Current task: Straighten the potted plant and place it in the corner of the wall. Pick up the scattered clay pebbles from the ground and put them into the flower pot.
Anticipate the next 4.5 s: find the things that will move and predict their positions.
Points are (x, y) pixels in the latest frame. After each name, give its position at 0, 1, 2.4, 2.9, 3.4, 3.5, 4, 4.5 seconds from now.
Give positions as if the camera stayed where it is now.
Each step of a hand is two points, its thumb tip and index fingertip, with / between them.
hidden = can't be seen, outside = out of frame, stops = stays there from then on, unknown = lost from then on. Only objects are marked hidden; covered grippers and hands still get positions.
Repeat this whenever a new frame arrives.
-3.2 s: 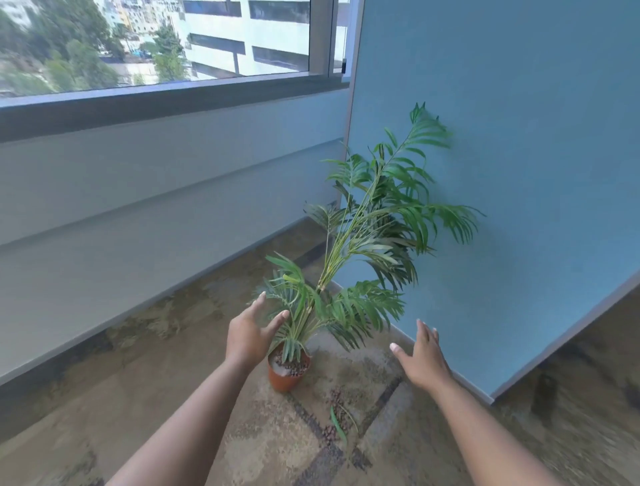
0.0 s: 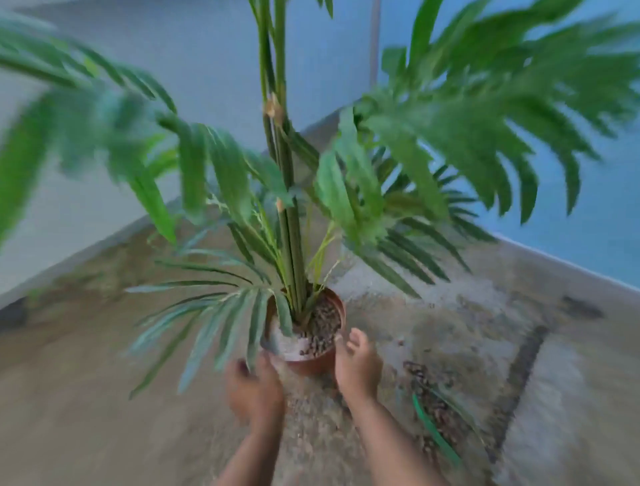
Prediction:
artificial palm in orange pot: (298, 291) (291, 299) (287, 310) stops
left hand: (259, 345)/(253, 361) (258, 345)/(262, 355) (342, 378)/(347, 361) (329, 375)/(334, 367) (336, 397)/(338, 387) (335, 398)/(336, 389) (281, 341)/(276, 333) (341, 380)/(343, 373)
right hand: (341, 335)/(350, 330) (329, 331)/(334, 315) (408, 396)/(404, 386) (355, 366)/(348, 352) (385, 390)/(382, 381) (392, 401)/(393, 390) (305, 329)/(305, 319) (427, 445)/(427, 431)

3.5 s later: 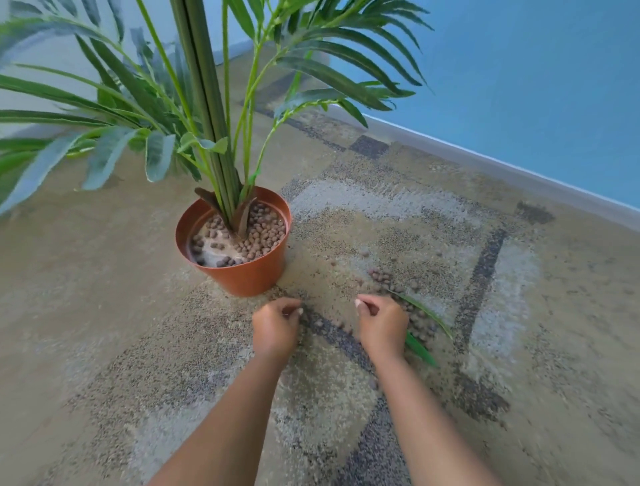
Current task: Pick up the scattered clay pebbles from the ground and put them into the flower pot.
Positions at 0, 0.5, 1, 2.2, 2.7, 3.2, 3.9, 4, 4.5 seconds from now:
bright green loose leaf: (418, 348) (418, 348) (418, 348) (418, 348) (418, 348) (398, 325) (353, 318) (338, 314) (314, 301)
left hand: (296, 312)/(297, 302) (223, 233)/(216, 226) (303, 280)/(305, 273) (212, 240)/(207, 229) (303, 306)/(305, 299) (338, 334)/(337, 325) (356, 325)/(351, 319) (342, 320)/(336, 314) (314, 295)/(306, 291)
right hand: (361, 304)/(361, 294) (255, 216)/(254, 207) (400, 342)/(400, 329) (273, 244)/(271, 231) (408, 335)/(411, 322) (411, 343)/(413, 328) (369, 326)/(370, 318) (401, 317)/(400, 307) (430, 310)/(425, 297)

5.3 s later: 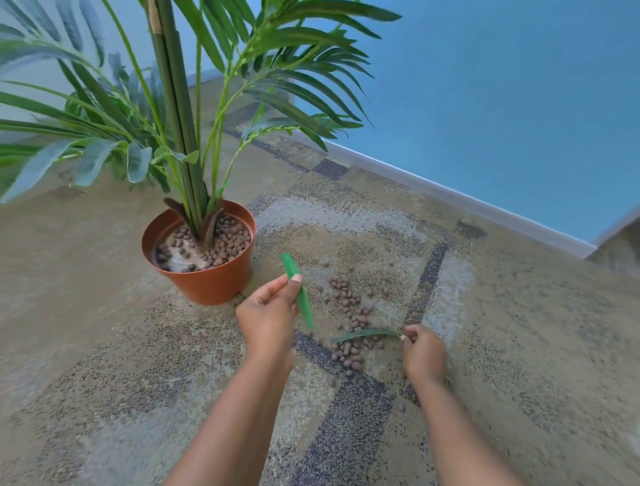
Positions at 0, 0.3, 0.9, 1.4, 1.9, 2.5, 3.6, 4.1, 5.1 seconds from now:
bright green loose leaf: (298, 290) (286, 279) (162, 234) (184, 248) stops
thin dark green loose leaf: (368, 333) (374, 309) (241, 223) (229, 234) stops
left hand: (298, 279)/(292, 275) (287, 270)/(279, 267) (162, 245)/(163, 237) (241, 284)/(241, 282) (331, 366)/(324, 336) (301, 352)/(316, 338) (322, 384)/(329, 377) (311, 372)/(316, 356) (286, 393)/(279, 375)
right hand: (400, 336)/(402, 326) (399, 336)/(392, 327) (240, 248)/(243, 239) (298, 292)/(299, 289) (396, 388)/(397, 386) (361, 367)/(359, 361) (346, 373)/(348, 362) (364, 374)/(361, 369) (359, 362)/(362, 355)

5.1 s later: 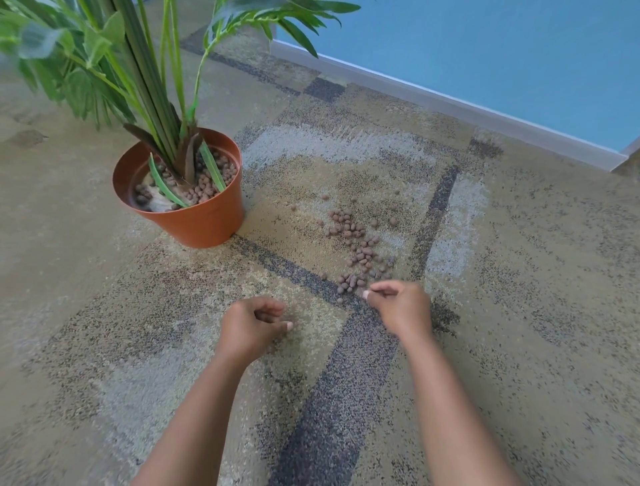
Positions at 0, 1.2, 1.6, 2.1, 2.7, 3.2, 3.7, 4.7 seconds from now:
left hand: (292, 328)/(284, 312) (323, 277)/(319, 270) (313, 268)/(304, 260) (326, 277)/(323, 274) (319, 281)/(323, 284) (317, 280)/(321, 282) (329, 283)/(331, 283) (337, 296)/(337, 286)
right hand: (366, 294)/(369, 287) (396, 283)/(398, 275) (384, 277)/(385, 273) (371, 275)/(372, 271) (362, 284)/(363, 280) (352, 267)/(354, 267) (352, 285)/(350, 279) (377, 278)/(375, 273)

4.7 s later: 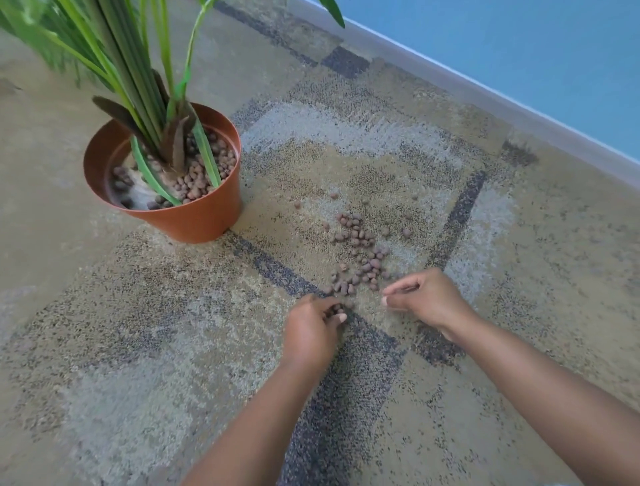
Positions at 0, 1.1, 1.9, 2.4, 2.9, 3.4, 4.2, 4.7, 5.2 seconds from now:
left hand: (336, 314)/(337, 302) (336, 287)/(332, 277) (225, 180)/(220, 175) (210, 184)/(199, 180) (345, 301)/(332, 279) (351, 290)/(347, 274) (350, 289)/(348, 274) (361, 299)/(364, 277) (361, 295)/(366, 280)
right hand: (383, 302)/(382, 295) (392, 283)/(387, 267) (272, 198)/(270, 188) (297, 183)/(293, 172) (383, 310)/(382, 294) (371, 302)/(366, 288) (372, 285)/(367, 275) (377, 287)/(372, 283) (373, 294)/(370, 284)

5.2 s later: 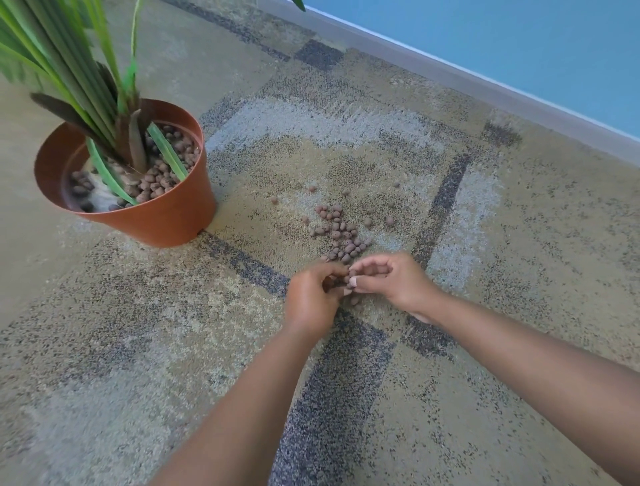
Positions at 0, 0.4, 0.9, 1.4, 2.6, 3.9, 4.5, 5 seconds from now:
handful of brown clay pebbles: (338, 284) (316, 281) (292, 284) (112, 187) hidden hidden hidden hidden
handful of brown clay pebbles: (364, 275) (366, 284) (356, 288) (223, 157) hidden hidden hidden hidden
left hand: (344, 288)/(348, 272) (317, 277)/(319, 257) (283, 273)/(297, 263) (75, 142)/(114, 148) (272, 270)/(272, 260) (335, 280)/(343, 268) (289, 264)/(286, 249) (106, 168)/(105, 160)
right hand: (356, 286)/(352, 276) (365, 279)/(363, 276) (339, 281)/(339, 289) (196, 124)/(187, 137) (352, 246)/(344, 222) (367, 290)/(350, 274) (337, 252)/(329, 235) (147, 159)/(136, 141)

